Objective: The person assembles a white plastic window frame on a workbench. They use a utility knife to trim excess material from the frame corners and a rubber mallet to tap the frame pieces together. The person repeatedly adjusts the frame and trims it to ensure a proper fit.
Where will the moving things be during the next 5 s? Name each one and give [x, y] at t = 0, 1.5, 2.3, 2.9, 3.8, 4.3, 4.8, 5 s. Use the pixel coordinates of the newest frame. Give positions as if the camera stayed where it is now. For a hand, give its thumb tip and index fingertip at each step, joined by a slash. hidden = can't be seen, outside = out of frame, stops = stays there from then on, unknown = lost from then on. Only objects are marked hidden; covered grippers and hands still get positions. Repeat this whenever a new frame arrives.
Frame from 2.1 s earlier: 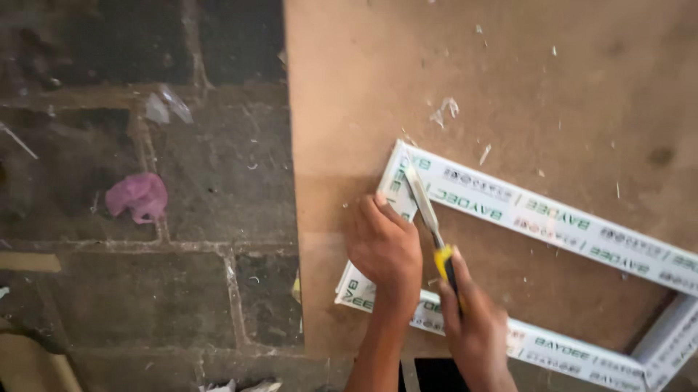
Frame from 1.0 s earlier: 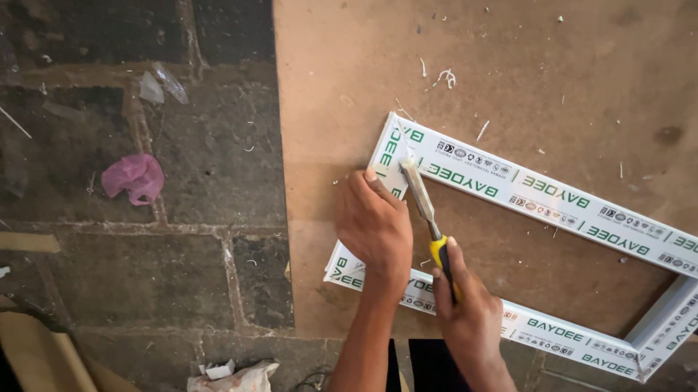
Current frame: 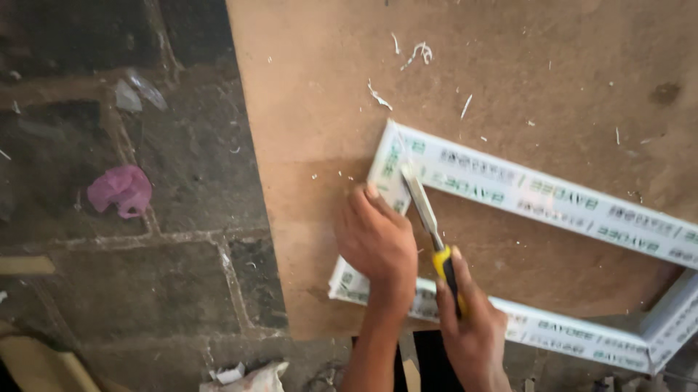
white plastic window frame: [523, 250] [516, 251] [524, 264] [525, 272] [529, 273] [573, 343] [546, 297] [528, 308]
yellow-handled chisel: [440, 250] [450, 258] [459, 243] [459, 248] [450, 244] [574, 277] [603, 345] [590, 327]
left hand: [370, 186]/[370, 194] [376, 198]/[377, 205] [377, 195]/[375, 200] [374, 196]/[373, 199] [377, 200]/[377, 202] [411, 227]/[371, 200] [381, 194]/[356, 184] [406, 280]/[391, 252]
right hand: [438, 263]/[455, 231] [451, 292]/[465, 262] [462, 279]/[473, 251] [458, 273]/[468, 239] [448, 264]/[458, 231] [566, 314]/[585, 285] [594, 362]/[604, 352] [584, 350]/[598, 344]

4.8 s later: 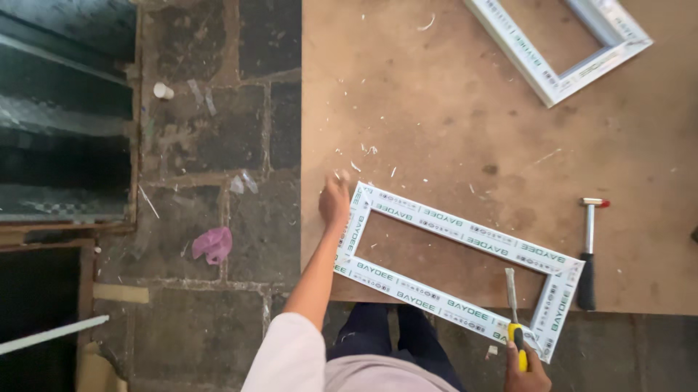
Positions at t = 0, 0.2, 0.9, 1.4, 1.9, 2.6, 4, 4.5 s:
white plastic window frame: [456, 268] [440, 268] [416, 242] [407, 207] [423, 185] [424, 178] [421, 159] [419, 160]
yellow-handled chisel: [515, 324] [505, 311] [510, 282] [461, 313] [482, 332] [486, 294] [483, 276] [485, 273]
left hand: [346, 178]/[336, 180] [359, 237]/[350, 214] [320, 258]/[307, 235] [384, 211]/[360, 174] [414, 227]/[407, 197] [488, 307]/[492, 278] [484, 287]/[489, 259] [486, 285]/[474, 264]
right hand: [509, 338]/[521, 335] [502, 330]/[518, 333] [508, 300]/[510, 299] [467, 331]/[462, 336] [501, 353]/[499, 344] [497, 302]/[501, 294] [497, 282]/[505, 277] [503, 281]/[508, 277]

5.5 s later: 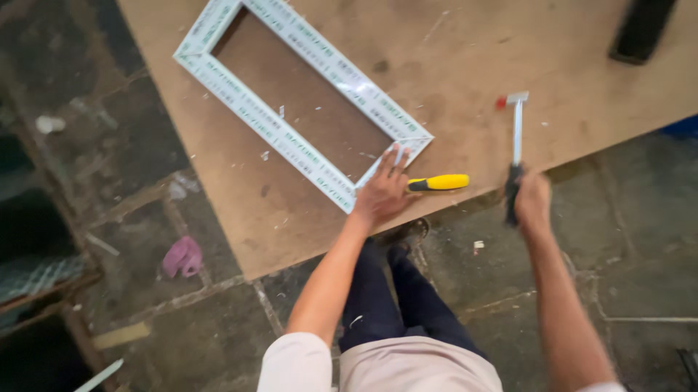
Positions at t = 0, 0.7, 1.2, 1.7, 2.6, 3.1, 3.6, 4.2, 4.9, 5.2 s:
red-tipped mallet with black grip: [516, 161] [484, 249] [502, 191] [484, 165] [535, 239] [522, 251] [504, 257] [479, 253] [492, 245] [511, 253]
left hand: [420, 196]/[398, 181] [420, 194]/[398, 171] [422, 197]/[405, 175] [425, 193]/[414, 166] [422, 188]/[402, 176] [418, 191]/[402, 173] [419, 191]/[398, 175] [412, 180]/[396, 173] [407, 178]/[395, 169] [405, 181]/[395, 169]
right hand: [516, 176]/[510, 180] [494, 264]/[487, 257] [483, 204]/[496, 187] [462, 179]/[477, 167] [521, 245]/[511, 236] [514, 250]/[505, 241] [502, 270]/[500, 258] [480, 266]/[478, 253] [490, 251]/[483, 241] [491, 251]/[484, 243]

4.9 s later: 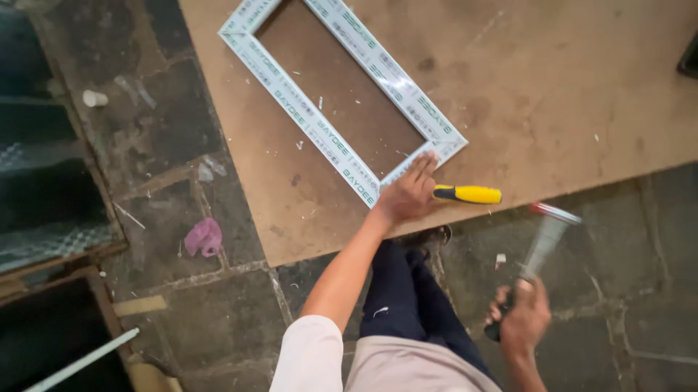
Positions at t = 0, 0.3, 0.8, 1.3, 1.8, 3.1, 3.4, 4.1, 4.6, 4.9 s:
white plastic window frame: [340, 83] [344, 85] [339, 81] [340, 71] [340, 70] [340, 70] [336, 65] [345, 70] [347, 64] [333, 65]
yellow-handled chisel: [444, 192] [445, 194] [442, 187] [447, 182] [444, 188] [443, 193] [442, 189] [443, 189] [447, 185] [431, 182]
red-tipped mallet with black grip: [527, 274] [548, 285] [548, 279] [541, 280] [514, 277] [531, 287] [510, 277] [560, 288] [561, 288] [495, 256]
left hand: [439, 188]/[427, 177] [436, 191]/[426, 178] [438, 189]/[426, 174] [440, 197]/[428, 176] [441, 192]/[424, 177] [441, 201]/[426, 181] [442, 197]/[424, 178] [436, 200]/[420, 179] [430, 199]/[419, 182] [429, 198]/[417, 178]
right hand: [521, 276]/[514, 264] [522, 276]/[515, 266] [548, 287]/[544, 269] [534, 292]/[529, 280] [512, 282]/[507, 269] [521, 296]/[524, 281] [512, 285]/[516, 272] [504, 283]/[500, 275] [519, 283]/[513, 269] [510, 282]/[504, 271]

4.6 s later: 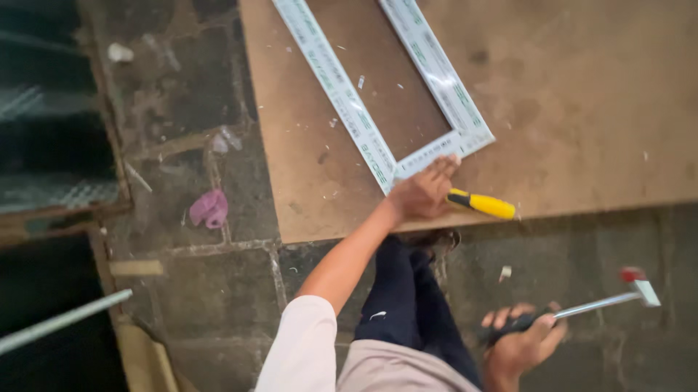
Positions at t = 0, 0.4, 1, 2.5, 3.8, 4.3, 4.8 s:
white plastic window frame: [373, 63] [358, 62] [358, 64] [352, 69] [369, 62] [360, 55] [366, 60]
yellow-handled chisel: [458, 197] [442, 191] [442, 195] [428, 199] [435, 197] stops
red-tipped mallet with black grip: [562, 315] [498, 274] [504, 300] [487, 289] [508, 304] [487, 280] [534, 303]
left hand: [439, 208]/[430, 191] [438, 208]/[428, 185] [443, 205]/[426, 181] [428, 203]/[416, 185] [436, 206]/[420, 185] stops
right hand: [519, 304]/[515, 290] [511, 302]/[505, 290] [505, 311]/[500, 299] [495, 294]/[486, 287] [501, 310]/[497, 297] [503, 287]/[494, 279] [529, 308]/[524, 297]

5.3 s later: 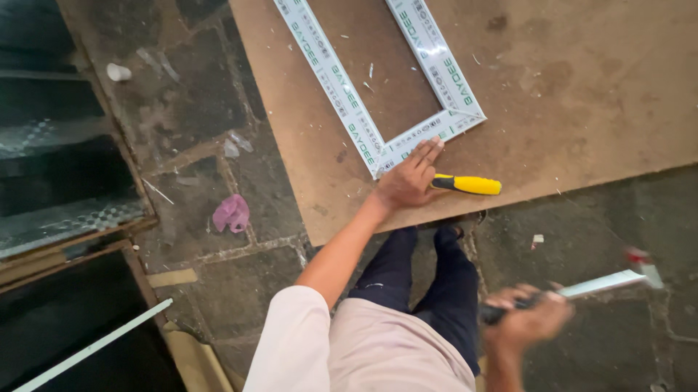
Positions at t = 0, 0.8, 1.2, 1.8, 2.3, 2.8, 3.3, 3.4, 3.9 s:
white plastic window frame: [361, 46] [360, 42] [360, 33] [366, 43] [377, 36] [370, 53] [374, 53] [374, 53] [358, 87]
yellow-handled chisel: [443, 182] [433, 186] [435, 181] [436, 181] [436, 174] [438, 171] [443, 156] [441, 155] [398, 214]
red-tipped mallet with black grip: [567, 292] [498, 285] [543, 239] [499, 259] [507, 272] [516, 286] [587, 226] [577, 214] [490, 167]
left hand: [442, 188]/[425, 172] [435, 191]/[424, 169] [435, 191]/[421, 170] [438, 191]/[420, 172] [435, 188]/[418, 171] [441, 181]/[420, 160] [445, 168]/[420, 151] [446, 167]/[420, 150] [394, 222]/[381, 207]
right hand: [544, 289]/[535, 279] [504, 283]/[497, 277] [530, 250]/[533, 239] [513, 272]/[505, 264] [496, 279]/[493, 269] [511, 292]/[509, 279] [583, 238]/[572, 222] [575, 228]/[565, 212] [483, 185]/[491, 171]

